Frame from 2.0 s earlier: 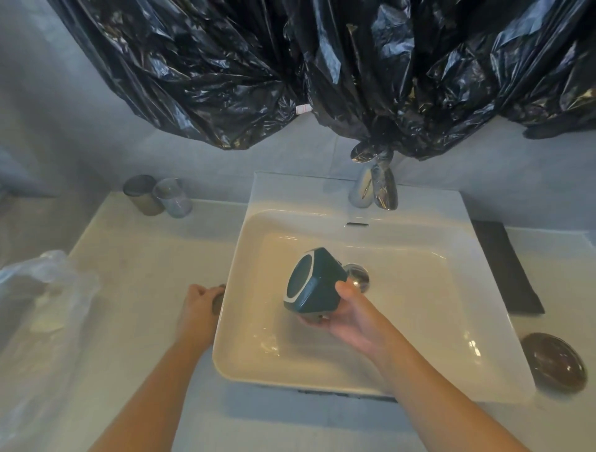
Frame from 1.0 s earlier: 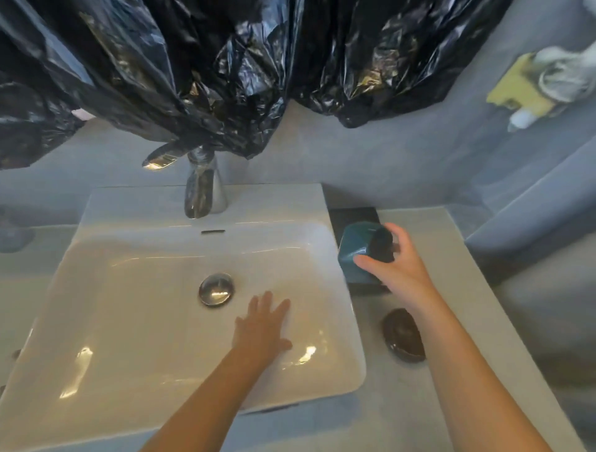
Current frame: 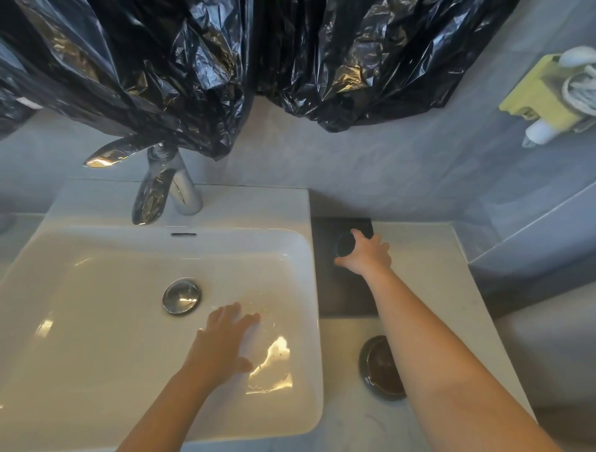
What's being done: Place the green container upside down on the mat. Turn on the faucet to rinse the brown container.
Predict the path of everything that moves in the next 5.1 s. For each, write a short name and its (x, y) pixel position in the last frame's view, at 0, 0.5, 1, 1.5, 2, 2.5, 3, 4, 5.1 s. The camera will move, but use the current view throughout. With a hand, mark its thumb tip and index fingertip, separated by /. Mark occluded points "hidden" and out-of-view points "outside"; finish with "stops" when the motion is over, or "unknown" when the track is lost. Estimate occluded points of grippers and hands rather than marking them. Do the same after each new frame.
green ceramic container: (348, 245) (352, 244) (355, 244) (356, 233) stops
round brown ceramic container: (383, 368) (383, 368) (383, 368) (383, 368) (383, 368) (380, 361) (377, 338) (121, 323) (167, 260)
left hand: (255, 358)/(263, 308) (265, 342)/(263, 304) (294, 290)/(285, 253) (295, 290)/(288, 255) (289, 308)/(283, 281) (267, 361)/(269, 335) (257, 364)/(263, 341) (104, 323)/(124, 311) (45, 190)/(87, 156)
right hand: (334, 258)/(353, 228) (338, 254)/(370, 230) (342, 255)/(374, 235) (343, 244)/(373, 227) (350, 285)/(367, 261) (358, 384)/(378, 329) (352, 361)/(374, 308) (160, 331)/(152, 321) (190, 261)/(192, 255)

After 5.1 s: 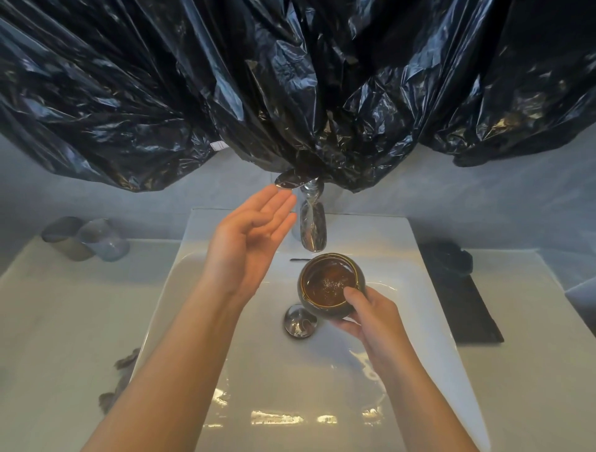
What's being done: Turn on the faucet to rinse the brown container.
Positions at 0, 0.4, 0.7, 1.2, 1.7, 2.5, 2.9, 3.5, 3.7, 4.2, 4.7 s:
round brown ceramic container: (331, 284) (324, 284) (324, 286) (316, 292) (308, 304) (314, 306) (311, 303) (315, 300) (313, 303) (303, 299) (316, 287)
left hand: (272, 221)/(277, 191) (274, 218)/(279, 186) (274, 219)/(282, 187) (307, 332)/(319, 293) (309, 335)/(326, 303) (308, 349)/(322, 329) (306, 298)/(317, 301) (316, 280)/(323, 282) (316, 285)/(326, 286) (280, 273)/(306, 278) (300, 283)/(311, 287)
right hand: (343, 286)/(341, 280) (337, 287)/(333, 282) (337, 291)/(331, 285) (328, 302)/(318, 292) (319, 311)/(310, 308) (324, 309)/(317, 296) (321, 294)/(307, 287) (313, 277)/(296, 286) (314, 279)/(296, 287) (310, 285)/(294, 299) (333, 277)/(311, 281)

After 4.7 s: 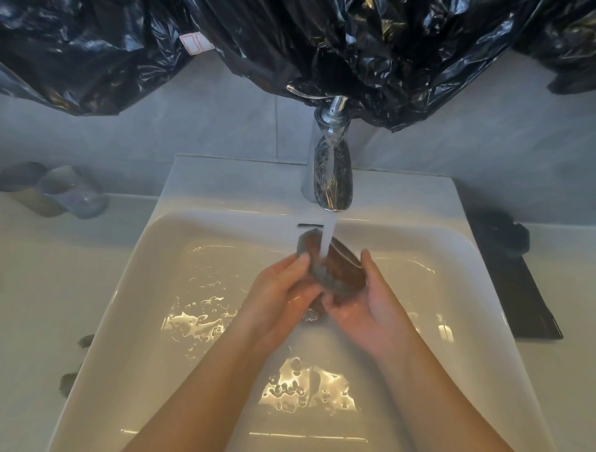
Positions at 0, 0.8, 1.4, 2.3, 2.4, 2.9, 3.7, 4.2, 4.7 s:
round brown ceramic container: (332, 263) (320, 266) (309, 263) (331, 266) (325, 270) (335, 275) (329, 275) (320, 268) (332, 270)
left hand: (310, 255)/(324, 261) (305, 247)/(303, 235) (292, 241)/(326, 241) (322, 311)/(341, 295) (316, 315)/(310, 302) (335, 309)/(325, 304) (326, 258)/(344, 274) (337, 289)/(349, 273) (319, 310)/(324, 261)
right hand: (353, 250)/(323, 253) (351, 253)/(320, 247) (330, 266)/(328, 237) (344, 260)/(344, 239) (334, 266)/(336, 241) (356, 255)/(316, 257) (356, 250)/(320, 242) (351, 250)/(312, 252) (358, 248)/(321, 245)

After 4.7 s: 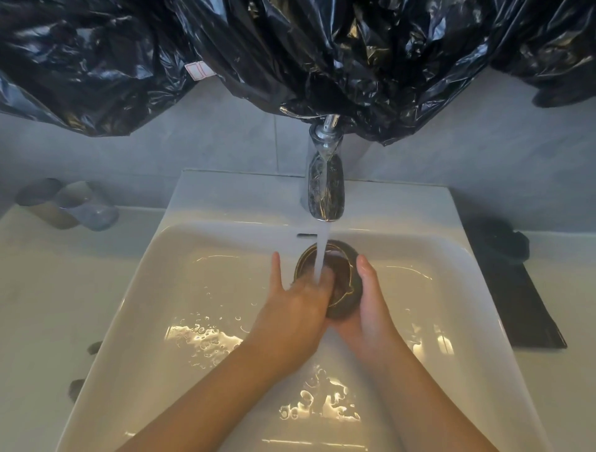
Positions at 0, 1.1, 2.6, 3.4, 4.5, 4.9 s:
round brown ceramic container: (330, 278) (330, 283) (333, 288) (325, 296) (329, 296) (338, 286)
left hand: (318, 318)/(322, 269) (334, 323)/(320, 312) (334, 335)/(337, 286) (325, 336)/(342, 314) (343, 330)/(324, 326) (318, 321)/(324, 293)
right hand: (354, 257)/(319, 254) (347, 263)/(316, 256) (363, 265)/(319, 265) (343, 267)/(304, 274) (353, 264)/(326, 253) (363, 258)/(321, 257)

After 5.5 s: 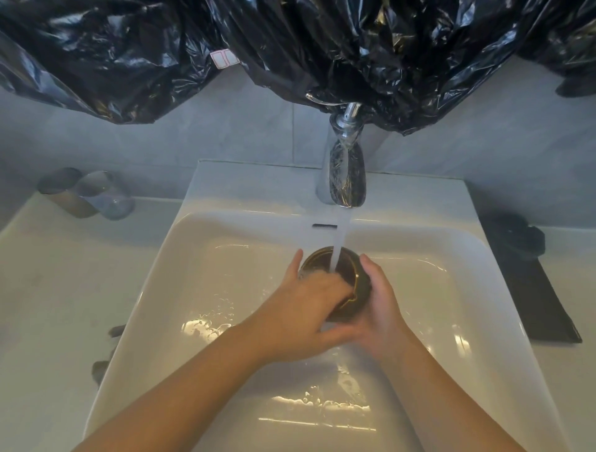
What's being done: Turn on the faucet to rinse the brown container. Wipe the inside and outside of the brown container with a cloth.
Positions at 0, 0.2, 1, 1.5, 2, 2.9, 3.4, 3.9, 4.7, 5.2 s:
round brown ceramic container: (337, 281) (338, 283) (337, 282) (338, 278) (331, 280) (305, 287) (261, 306) (281, 293) (354, 275) (342, 275)
gray-brown cloth: (103, 363) (103, 363) (103, 363) (103, 363) (103, 363) (103, 363) (119, 347) (106, 266) (339, 271) (325, 282)
chrome faucet lever: (330, 102) (330, 102) (330, 102) (321, 117) (314, 118) stops
left hand: (361, 323)/(347, 302) (358, 308)/(335, 290) (309, 213)/(313, 176) (295, 184)/(304, 123) (305, 278)/(309, 263) (280, 286)/(294, 253) (144, 373)/(152, 329) (137, 274)/(129, 250) (342, 304)/(351, 275) (322, 304)/(341, 262)
right hand: (357, 255)/(325, 258) (355, 257)/(324, 259) (365, 252)/(315, 259) (364, 244)/(309, 254) (343, 265)/(330, 253) (325, 296)/(313, 271) (280, 318)/(271, 303) (301, 296)/(294, 287) (365, 255)/(336, 253) (364, 256)/(331, 250)

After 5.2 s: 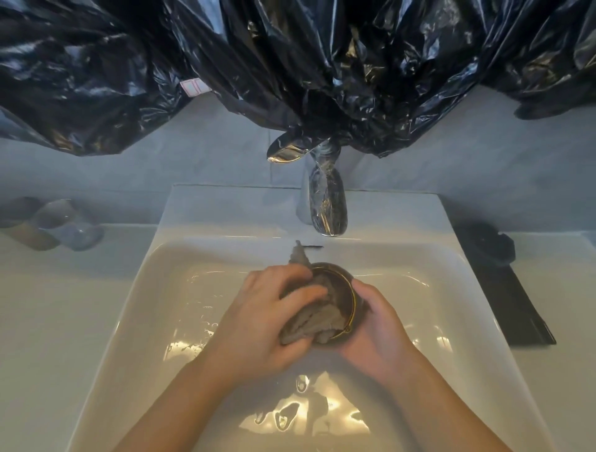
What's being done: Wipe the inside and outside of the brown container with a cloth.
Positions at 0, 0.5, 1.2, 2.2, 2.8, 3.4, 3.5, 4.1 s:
round brown ceramic container: (328, 301) (330, 299) (328, 287) (306, 307) (313, 311) (313, 309) (313, 308) (311, 304)
gray-brown cloth: (311, 312) (319, 306) (314, 323) (275, 322) (283, 332) (283, 337) (285, 325) (286, 320)
left hand: (310, 333)/(326, 287) (313, 310)/(317, 294) (322, 296)/(331, 292) (310, 325)/(311, 299) (316, 324)/(314, 306) (319, 313)/(316, 310) (317, 318)/(316, 301) (320, 312)/(314, 293)
right hand: (348, 279)/(315, 275) (345, 276)/(313, 267) (326, 296)/(332, 256) (296, 347)/(308, 268) (308, 351)/(313, 267) (300, 356)/(309, 270) (308, 336)/(310, 265) (304, 341)/(313, 262)

